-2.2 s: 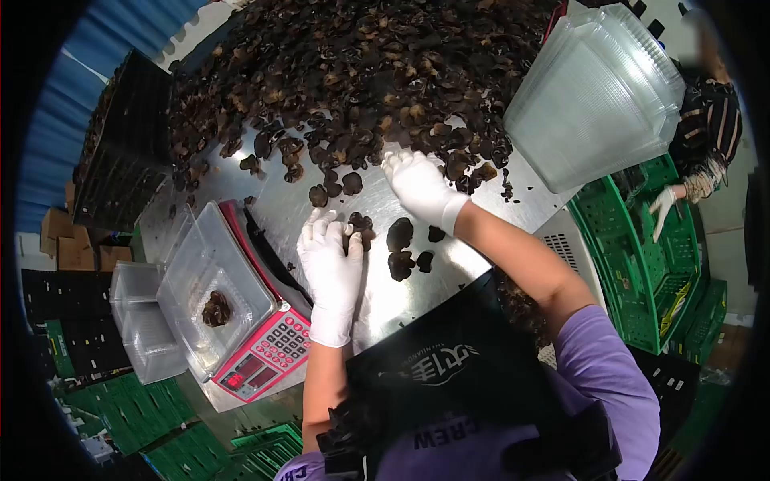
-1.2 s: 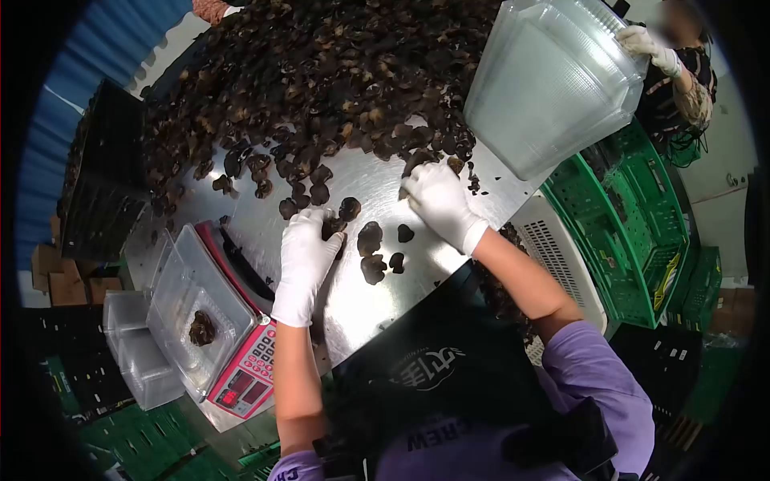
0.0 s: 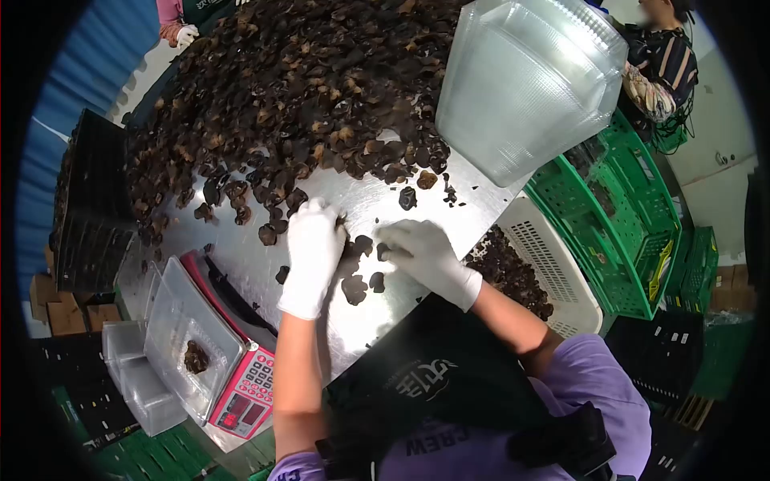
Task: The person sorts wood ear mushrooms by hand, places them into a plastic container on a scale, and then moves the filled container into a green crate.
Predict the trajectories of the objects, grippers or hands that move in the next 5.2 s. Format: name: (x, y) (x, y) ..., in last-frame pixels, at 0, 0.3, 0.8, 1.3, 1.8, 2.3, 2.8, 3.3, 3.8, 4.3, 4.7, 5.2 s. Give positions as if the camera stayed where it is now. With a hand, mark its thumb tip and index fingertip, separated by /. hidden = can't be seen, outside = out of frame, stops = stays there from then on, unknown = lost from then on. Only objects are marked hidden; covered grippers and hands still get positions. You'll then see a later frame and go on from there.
handful of wood ear mushrooms: (351, 257) (351, 257) (351, 257) (345, 261) (347, 259) (182, 369) (185, 357) stops
left hand: (335, 226)/(337, 213) (295, 271)/(290, 254) (298, 290)/(289, 276) (337, 309)/(280, 232) (348, 276)/(337, 239) (201, 376)/(166, 351) (202, 378)/(164, 357) (173, 390)/(152, 379) (382, 260)/(351, 229) (345, 262)/(282, 241) (348, 260)/(285, 241) unknown
right hand: (391, 248)/(384, 240) (406, 201)/(411, 191) (424, 183)/(431, 175) (386, 294)/(381, 223) (356, 272)/(348, 241) (196, 357)/(180, 340) (276, 276)/(266, 270) (504, 231)/(510, 225) (345, 192)/(340, 158) (344, 162)/(342, 123) (332, 193)/(324, 172) (321, 181)/(316, 174)

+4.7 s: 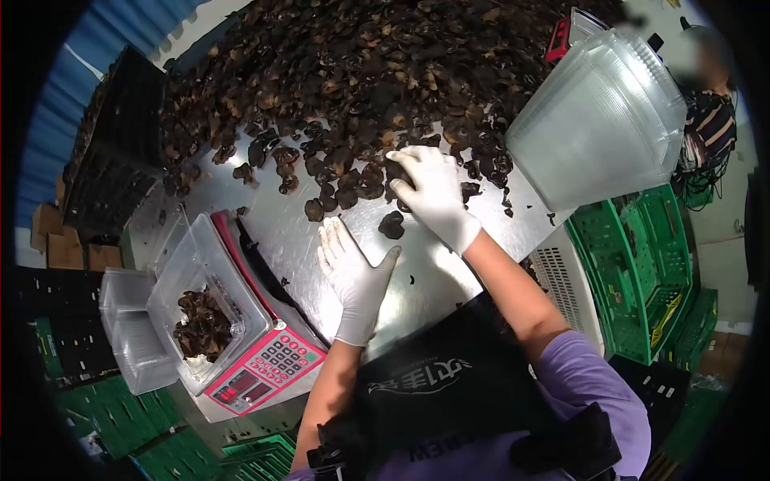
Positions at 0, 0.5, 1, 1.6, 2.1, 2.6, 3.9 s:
right hand: (397, 182)/(393, 159) (385, 167)/(382, 159) (486, 235)/(485, 225) (478, 244)/(474, 218) (428, 256)/(424, 242) (422, 183)/(425, 183) (406, 175)/(407, 170)

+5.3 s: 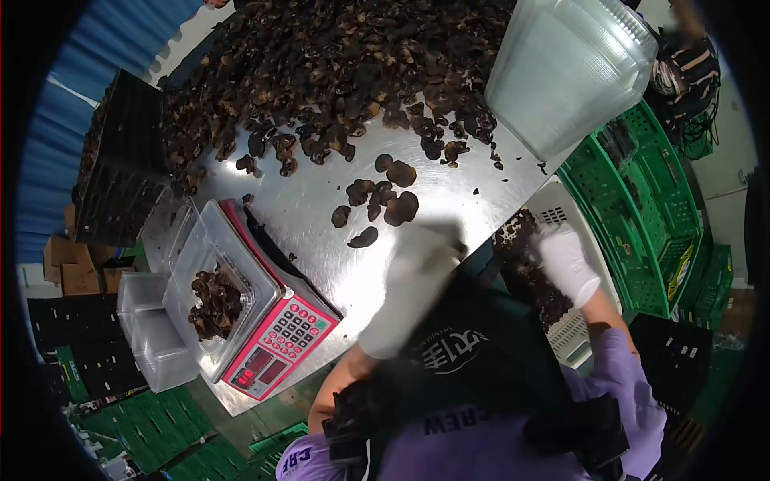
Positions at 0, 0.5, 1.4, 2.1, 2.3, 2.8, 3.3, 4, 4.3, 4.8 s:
handful of wood ear mushrooms: (379, 202) (379, 202) (379, 202) (379, 202) (379, 202) (379, 202) (379, 202) (390, 211) (399, 191) (200, 287)
left hand: (447, 256)/(444, 245) (375, 200)/(358, 177) (352, 183)/(343, 174) (333, 186)/(328, 181) (339, 222)/(334, 215) (353, 246)/(334, 214) (349, 176)/(339, 164) (405, 249)/(363, 183) (398, 208)/(385, 178) (218, 297)/(179, 267)
right hand: (539, 251)/(544, 250) (395, 183)/(392, 166) (406, 146)/(399, 142) (395, 145)/(395, 143) (406, 168)/(402, 161) (508, 209)/(512, 209) (378, 179)/(370, 151) (410, 251)/(395, 178) (399, 215)/(388, 180) (219, 294)/(185, 266)

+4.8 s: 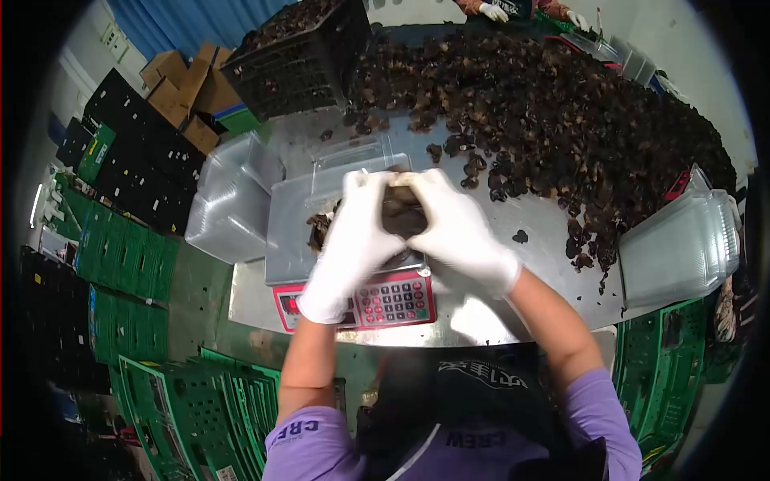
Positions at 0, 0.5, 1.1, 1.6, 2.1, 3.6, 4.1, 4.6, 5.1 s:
clear plastic clamshell container: (343, 209) (343, 209) (343, 209) (347, 223) (350, 228) (199, 311) outside outside outside
handful of wood ear mushrooms: (403, 212) (355, 221) (351, 227) (349, 227) (349, 222) (196, 310) outside outside outside
left hand: (403, 231)/(396, 182) (336, 252)/(333, 192) (281, 199)/(271, 179) (267, 153)/(295, 154) (304, 255)/(295, 236) (191, 374)/(184, 358) outside outside outside
right hand: (414, 230)/(401, 186) (373, 238)/(370, 186) (449, 255)/(449, 213) (412, 256)/(407, 233) (406, 242)/(400, 240) (290, 328)/(282, 289) (329, 347)/(315, 342) (369, 331)/(361, 328) (385, 327)/(379, 327)

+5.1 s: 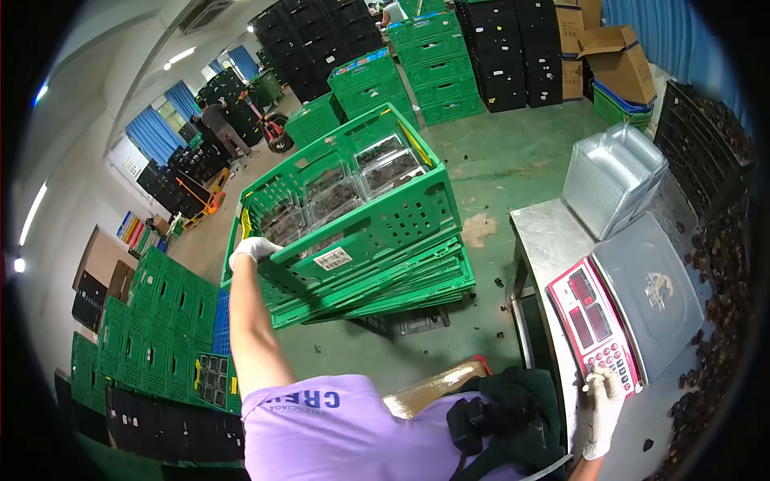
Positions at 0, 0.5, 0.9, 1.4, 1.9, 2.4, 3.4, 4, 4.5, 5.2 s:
clear plastic clamshell container: hidden (626, 173) (632, 179) (635, 161) (645, 269) (648, 275) (629, 271) stops
large heap of wood ear mushrooms: hidden hidden hidden hidden hidden hidden hidden hidden (680, 429) (657, 427)
left hand: (276, 256)/(270, 262) (525, 161)/(537, 145) (598, 171)/(604, 167) (605, 150)/(611, 138) (611, 307)/(628, 299) (611, 349)/(655, 321) (725, 332)/(732, 311) unknown
right hand: (595, 377)/(593, 371) (601, 418)/(602, 410) (594, 469)/(612, 463) (594, 453)/(613, 444) (478, 474)/(488, 437) outside unknown

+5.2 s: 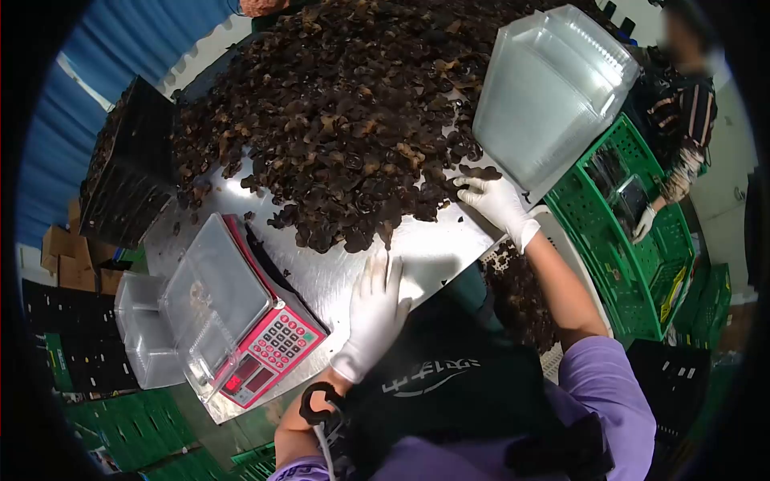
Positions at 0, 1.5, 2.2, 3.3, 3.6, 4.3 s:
left hand: (403, 291)/(392, 255) (422, 300)/(431, 281) (392, 291)/(392, 268) (356, 295)/(344, 284) (363, 299)/(340, 284) (364, 301)/(314, 278)
right hand: (459, 193)/(457, 182) (472, 228)/(477, 225) (405, 244)/(393, 221) (396, 233)/(383, 212) (360, 261)/(348, 251) (387, 168)/(387, 151)

